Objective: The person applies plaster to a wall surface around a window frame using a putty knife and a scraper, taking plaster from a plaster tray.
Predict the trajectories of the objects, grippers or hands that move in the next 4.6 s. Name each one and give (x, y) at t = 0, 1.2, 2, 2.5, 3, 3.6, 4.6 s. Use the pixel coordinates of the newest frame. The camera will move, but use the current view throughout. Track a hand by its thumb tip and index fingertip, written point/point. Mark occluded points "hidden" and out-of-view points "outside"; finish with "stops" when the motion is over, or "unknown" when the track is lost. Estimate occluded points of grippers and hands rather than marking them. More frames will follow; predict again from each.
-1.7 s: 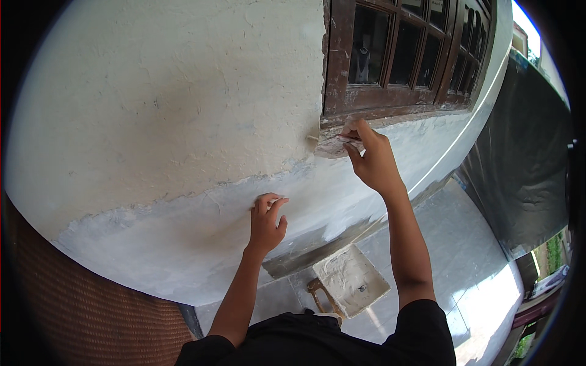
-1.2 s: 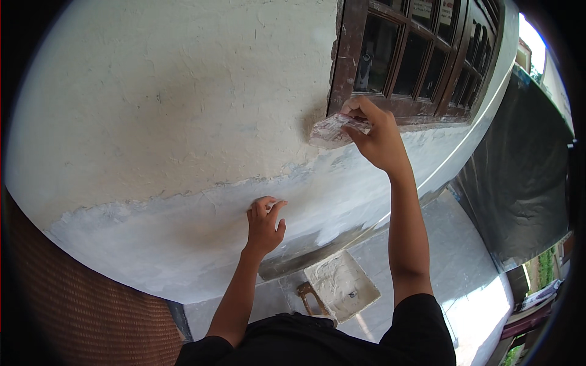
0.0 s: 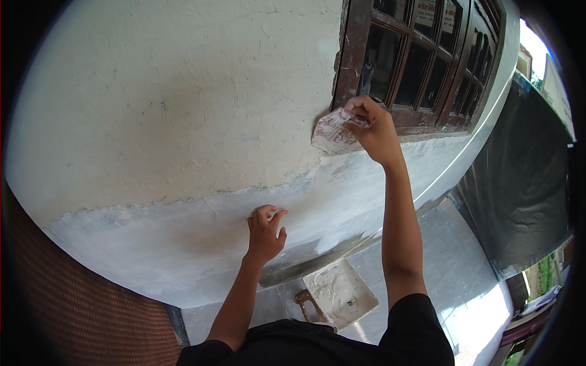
flat white scraper with red print: (336, 131) (338, 146) (356, 140) (327, 189) (301, 199) (292, 191) (305, 222)
left hand: (281, 231)/(286, 213) (282, 232)/(287, 215) (282, 233)/(287, 216) (279, 234)/(286, 219) (272, 232)/(279, 219) (264, 230)/(271, 218) (268, 236)/(277, 228)
right hand: (344, 128)/(348, 112) (348, 142)/(349, 127) (369, 144)/(381, 135) (338, 195)/(347, 192) (297, 219)/(303, 221) (276, 212)/(278, 212) (305, 237)/(307, 237)

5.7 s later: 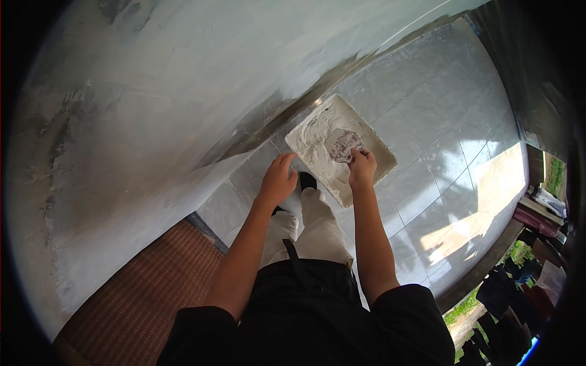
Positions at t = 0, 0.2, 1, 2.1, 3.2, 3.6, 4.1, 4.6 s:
flat white scraper with red print: (344, 145) (345, 141) (337, 121) (331, 121) (302, 128) (192, 142) (107, 125) (116, 94)
right hand: (351, 149)/(356, 149) (351, 142)/(356, 145) (342, 122)/(346, 125) (337, 122)/(341, 125) (317, 144)/(310, 119) (214, 174)/(211, 166) (143, 171)/(140, 189) (131, 142)/(128, 148)

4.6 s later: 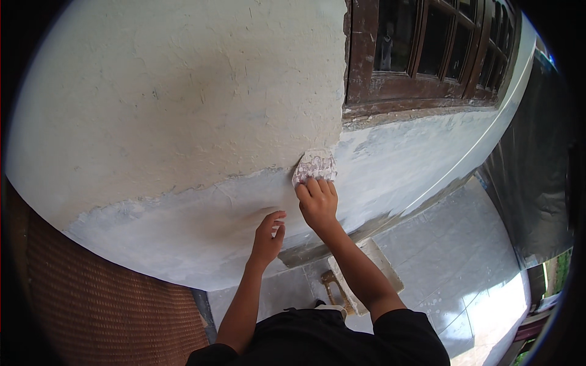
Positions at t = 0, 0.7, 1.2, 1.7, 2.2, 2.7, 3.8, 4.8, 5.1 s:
flat white scraper with red print: (316, 168) (321, 190) (332, 152) (324, 142) (351, 128) (353, 129) (323, 178) (307, 175) (307, 177)
right hand: (302, 191)/(303, 192) (325, 211)/(325, 210) (350, 153)/(356, 150) (345, 138)/(356, 136) (364, 130)/(381, 131) (364, 133)/(380, 134) (317, 201)/(318, 208) (293, 190)/(296, 193) (294, 193)/(295, 194)

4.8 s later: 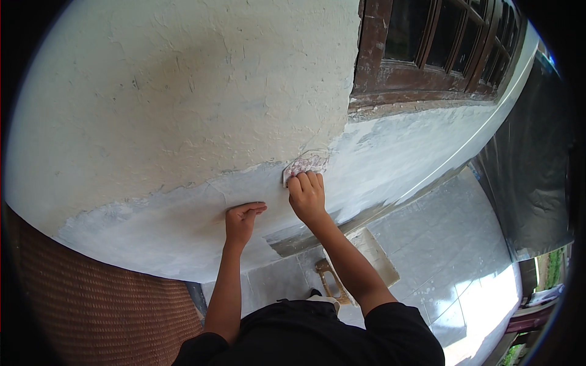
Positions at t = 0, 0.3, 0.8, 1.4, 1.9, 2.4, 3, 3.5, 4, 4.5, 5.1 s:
flat white scraper with red print: (305, 167) (305, 169) (306, 180) (338, 170) (334, 135) (316, 157) (318, 154) (325, 153) (333, 148) (335, 148) (346, 201)
left hand: (255, 209)/(264, 206) (255, 207)/(263, 204) (261, 209)/(266, 205) (284, 217)/(291, 211) (289, 218)/(295, 213) (282, 220)/(287, 214) (277, 223)/(283, 217) (279, 223)/(284, 218) (281, 220)/(287, 215) (286, 220)/(292, 215) (315, 234)/(320, 231)
right hand: (291, 182)/(294, 187) (292, 186)/(293, 188) (299, 204)/(300, 207) (351, 171)/(359, 161) (348, 138)/(355, 122) (327, 161)/(336, 148) (328, 160)/(339, 151) (338, 157)/(351, 146) (342, 153)/(353, 142) (343, 153)/(354, 142) (356, 205)/(365, 197)

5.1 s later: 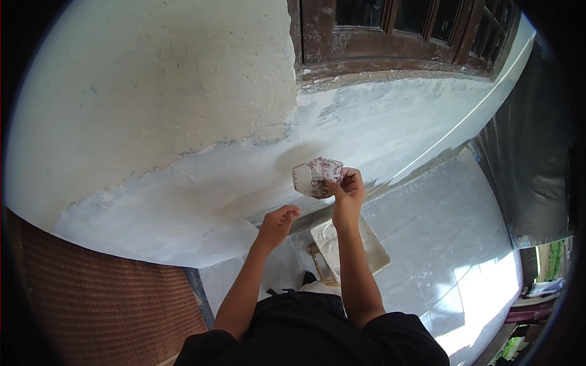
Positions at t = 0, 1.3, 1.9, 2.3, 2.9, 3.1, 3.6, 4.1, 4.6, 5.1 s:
flat white scraper with red print: (318, 178) (360, 231) (360, 218) (359, 218) (355, 222) (356, 222) (351, 224) (338, 213) (300, 169) (292, 139)
left hand: (292, 213)/(297, 210) (315, 258)/(318, 255) (307, 258)/(310, 255) (306, 259)/(309, 257) (307, 261)/(310, 259) (309, 257)/(312, 254) (307, 241)/(308, 227) (296, 231)/(291, 209) (253, 196)/(239, 172) (250, 181)/(223, 159)
right hand: (328, 182)/(338, 173) (363, 234)/(367, 236) (362, 219)/(365, 217) (364, 217)/(366, 215) (361, 221)/(364, 219) (363, 222)/(365, 221) (359, 226)/(360, 222) (342, 225)/(342, 210) (299, 185)/(303, 189) (285, 167)/(290, 168)

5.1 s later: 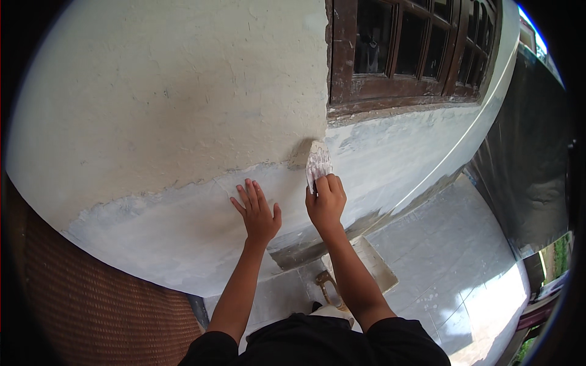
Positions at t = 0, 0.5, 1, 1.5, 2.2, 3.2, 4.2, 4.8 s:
flat white scraper with red print: (319, 165) (314, 159) (326, 177) (314, 169) (320, 171) (309, 174) (315, 193) (328, 159)
right hand: (312, 189)/(317, 189) (304, 179)/(304, 174) (314, 197)/(321, 198) (307, 187)/(306, 188) (318, 192)/(319, 192) (300, 195)/(301, 194) (321, 214)/(322, 208) (338, 160)/(339, 151)

